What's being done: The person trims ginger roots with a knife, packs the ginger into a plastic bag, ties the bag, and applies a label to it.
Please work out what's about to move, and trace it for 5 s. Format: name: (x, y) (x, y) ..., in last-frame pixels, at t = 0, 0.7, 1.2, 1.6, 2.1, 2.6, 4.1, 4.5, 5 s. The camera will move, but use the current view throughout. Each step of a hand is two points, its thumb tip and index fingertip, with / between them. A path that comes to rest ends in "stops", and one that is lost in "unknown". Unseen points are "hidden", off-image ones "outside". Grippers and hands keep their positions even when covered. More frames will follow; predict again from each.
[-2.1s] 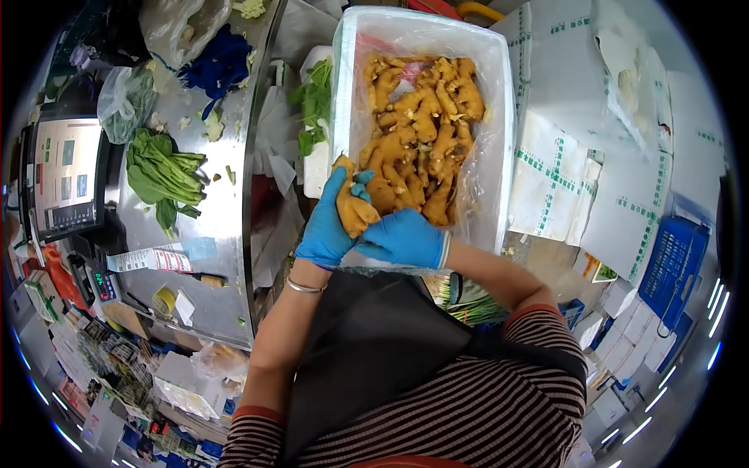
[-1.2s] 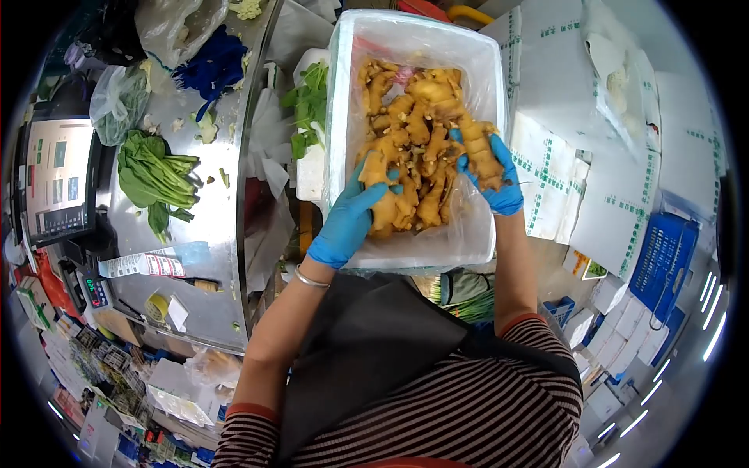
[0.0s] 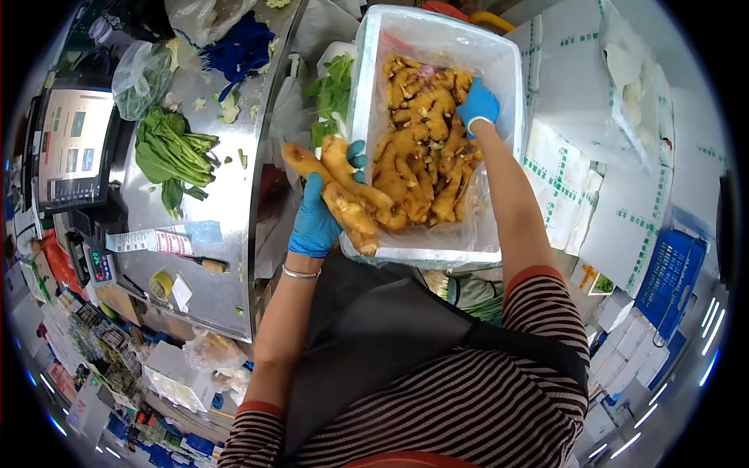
small branched ginger root: (351, 175) (350, 198) (290, 221) (208, 350) (213, 409) (212, 351) hidden hidden hidden
long flat ginger root: (336, 201) (335, 225) (240, 280) (189, 402) (202, 433) (207, 377) hidden hidden hidden
knobby ginger root: (431, 111) (422, 115) (341, 157) (197, 353) (211, 403) (205, 352) hidden hidden hidden
left hand: (309, 175)/(343, 151) (307, 185)/(356, 171) (249, 225)/(289, 185) (196, 358)/(196, 331) (212, 419)/(206, 397) (212, 362)/(211, 352) (200, 404)/(197, 393) (191, 388)/(188, 376) (216, 387)/(213, 396)
right hand: (463, 105)/(481, 77) (410, 115)/(413, 86) (355, 177)/(354, 169) (202, 355)/(197, 344) (194, 371)/(186, 364) (179, 359)/(181, 357) (206, 287)/(202, 273) (214, 275)/(212, 265) (192, 389)/(188, 386)

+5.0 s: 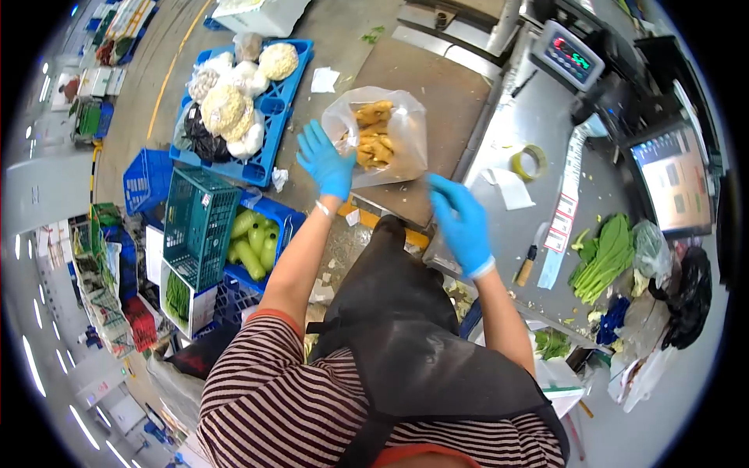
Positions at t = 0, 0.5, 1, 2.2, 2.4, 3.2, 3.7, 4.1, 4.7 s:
clear plastic bag of ginger: (374, 136) (376, 137) (371, 130) (403, 131) (403, 131) (379, 121) (387, 132) (382, 148) (384, 143)
left hand: (343, 146)/(321, 130) (318, 159)/(325, 152) (373, 158)/(374, 139) (418, 176)/(430, 157) (403, 166)/(406, 135) (325, 133)/(336, 113) (380, 142)/(388, 121) (376, 177)/(374, 171) (362, 147)/(369, 150)
right hand: (438, 199)/(437, 183) (420, 149)/(423, 139) (385, 141)/(394, 131) (573, 378)/(585, 383) (550, 269)/(569, 254) (380, 140)/(380, 138) (374, 143)/(375, 142) (413, 123)/(415, 124) (415, 124)/(412, 126)

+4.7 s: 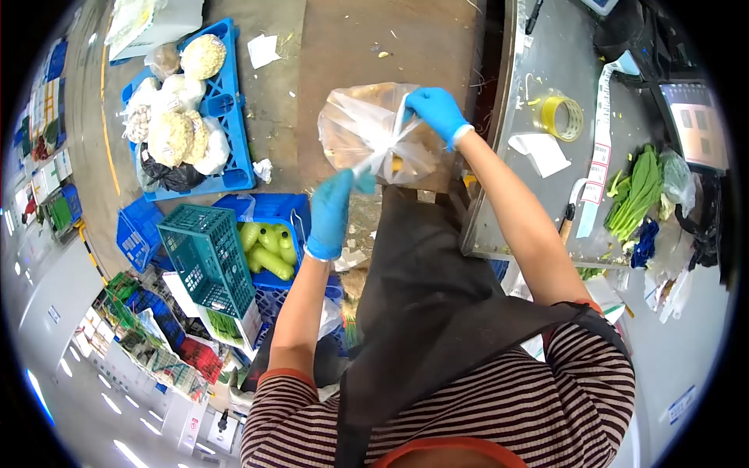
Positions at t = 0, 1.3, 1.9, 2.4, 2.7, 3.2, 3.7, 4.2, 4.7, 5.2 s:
clear plastic bag of ginger: (377, 133) (388, 133) (388, 133) (388, 133) (388, 133) (367, 137) (377, 134) (317, 177) (154, 141) (147, 111)
strip of red-bordered labels: (597, 174) (594, 171) (590, 226) (559, 217) (553, 211) stops
single red-bordered label: hidden (601, 155) (596, 199) (586, 184) (624, 167) (397, 90) (384, 113) (285, 199) hidden hidden
left hand: (359, 177)/(369, 170) (585, 223)/(584, 209) (598, 225)/(590, 215) (567, 220)/(561, 212) (540, 179)/(521, 152) (391, 194)/(403, 184) (386, 195)/(391, 185) (201, 175)/(211, 184) (113, 165)/(119, 161) (168, 108)/(172, 103)
right hand: (411, 102)/(405, 102) (600, 185)/(614, 179) (612, 227)/(620, 218) (608, 198)/(605, 194) (641, 192)/(641, 185) (400, 108)/(398, 103) (363, 136)/(378, 102) (410, 159)/(419, 136) (303, 196)/(316, 182) (322, 247)/(332, 233)

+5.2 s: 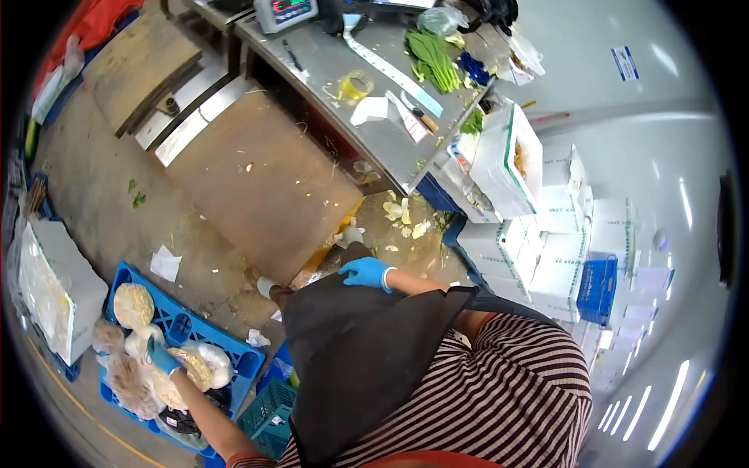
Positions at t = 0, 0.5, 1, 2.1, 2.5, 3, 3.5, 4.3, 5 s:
empty clear plastic bag: hidden hidden (422, 159) (491, 159) (500, 159) (526, 137) (525, 151) (529, 147) (540, 145)
large branched ginger root: hidden hidden hidden hidden hidden (509, 160) (509, 160) (509, 160) (523, 150)
left hand: (157, 339)/(155, 333) (437, 176)/(440, 166) (435, 165)/(439, 153) (493, 176)/(482, 164) (496, 167)/(494, 163) (526, 137)/(530, 110) (518, 142)/(524, 138) (523, 135)/(527, 131) (538, 141)/(538, 141)
right hand: (347, 281)/(342, 272) (433, 210)/(430, 217) (427, 156)/(427, 152) (491, 188)/(494, 191) (517, 164)/(510, 160) (526, 137)/(521, 134) (516, 174)/(513, 183) (513, 148)/(516, 158) (527, 148)/(523, 155)

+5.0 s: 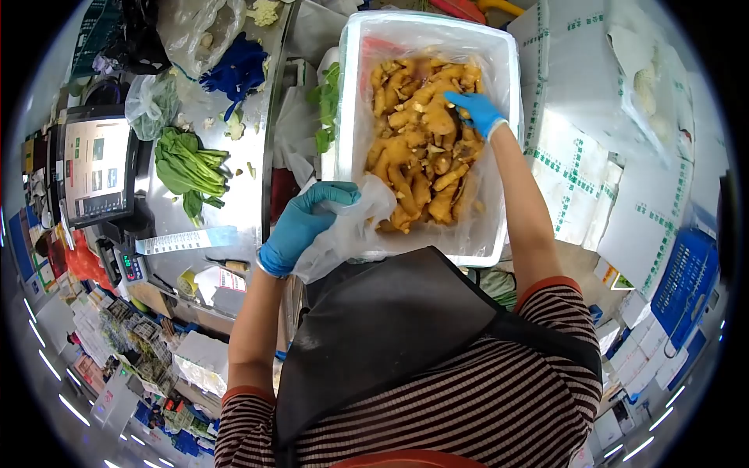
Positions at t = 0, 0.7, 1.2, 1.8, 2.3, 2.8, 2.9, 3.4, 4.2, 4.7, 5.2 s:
empty clear plastic bag: (346, 226) (352, 223) (362, 238) (367, 244) (361, 243) (318, 235) (300, 251) (252, 299) (261, 286) (243, 268) (230, 323)
large branched ginger root: (412, 138) (414, 147) (394, 153) (371, 153) (395, 168) (374, 174) (374, 174) hidden hidden hidden hidden
elongated ginger piece: hidden (466, 121) (466, 121) (466, 121) (464, 111) (463, 109) (470, 106) (293, 201) (238, 245) (226, 283) (218, 353)
bulbous ginger piece: hidden hidden hidden hidden hidden (428, 134) (427, 132) (257, 235) (229, 259) (220, 268) (215, 328)
left hand: (334, 222)/(349, 201) (393, 172)/(397, 159) (414, 168)/(414, 156) (398, 163)/(391, 166) (401, 180)/(383, 171) (296, 228)/(299, 195) (267, 250)/(264, 219) (234, 299)/(233, 252) (232, 270)/(236, 246) (223, 287)/(230, 259) (223, 350)/(218, 331)
right hand: (446, 93)/(451, 107) (443, 163)/(436, 150) (473, 119)/(465, 122) (401, 200)/(409, 197) (443, 120)/(459, 104) (466, 117)/(449, 116) (473, 119)/(450, 116) (293, 244)/(284, 219) (242, 252)/(247, 248) (254, 286)/(232, 265) (192, 322)/(191, 312)

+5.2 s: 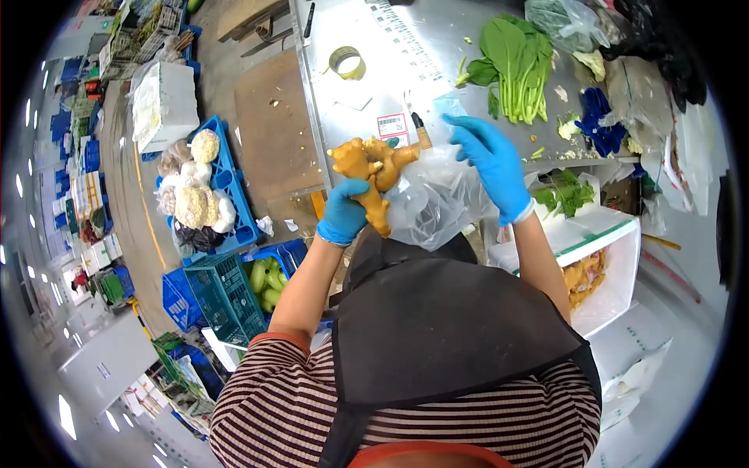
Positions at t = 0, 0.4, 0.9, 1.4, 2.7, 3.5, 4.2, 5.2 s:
empty clear plastic bag: (433, 197) (426, 200) (461, 198) (453, 136) (483, 213) (458, 154) stops
elongated ginger piece: (363, 184) (366, 183) (415, 168) (460, 164) (469, 190) (413, 174) (409, 140) (562, 202)
bulbous ginger piece: (391, 161) (425, 110) (448, 157) (472, 169) (531, 192) (458, 132) (458, 132) hidden
wooden-handled curved knife: (419, 126) (419, 126) (419, 126) (419, 126) (419, 126) (419, 126) (516, 84) (553, 238)
left hand: (361, 186)/(377, 162) (373, 183)/(385, 162) (424, 169)/(429, 150) (478, 189)/(466, 150) (477, 201)/(477, 166) (426, 170)/(427, 161) (389, 113)/(426, 122) (552, 186)/(554, 183)
right hand: (447, 147)/(440, 132) (433, 117)/(437, 115) (468, 165)/(464, 157) (493, 169)/(485, 154) (555, 194)/(541, 181) (449, 132)/(447, 133) (494, 89)/(494, 89) (562, 235)/(563, 233)

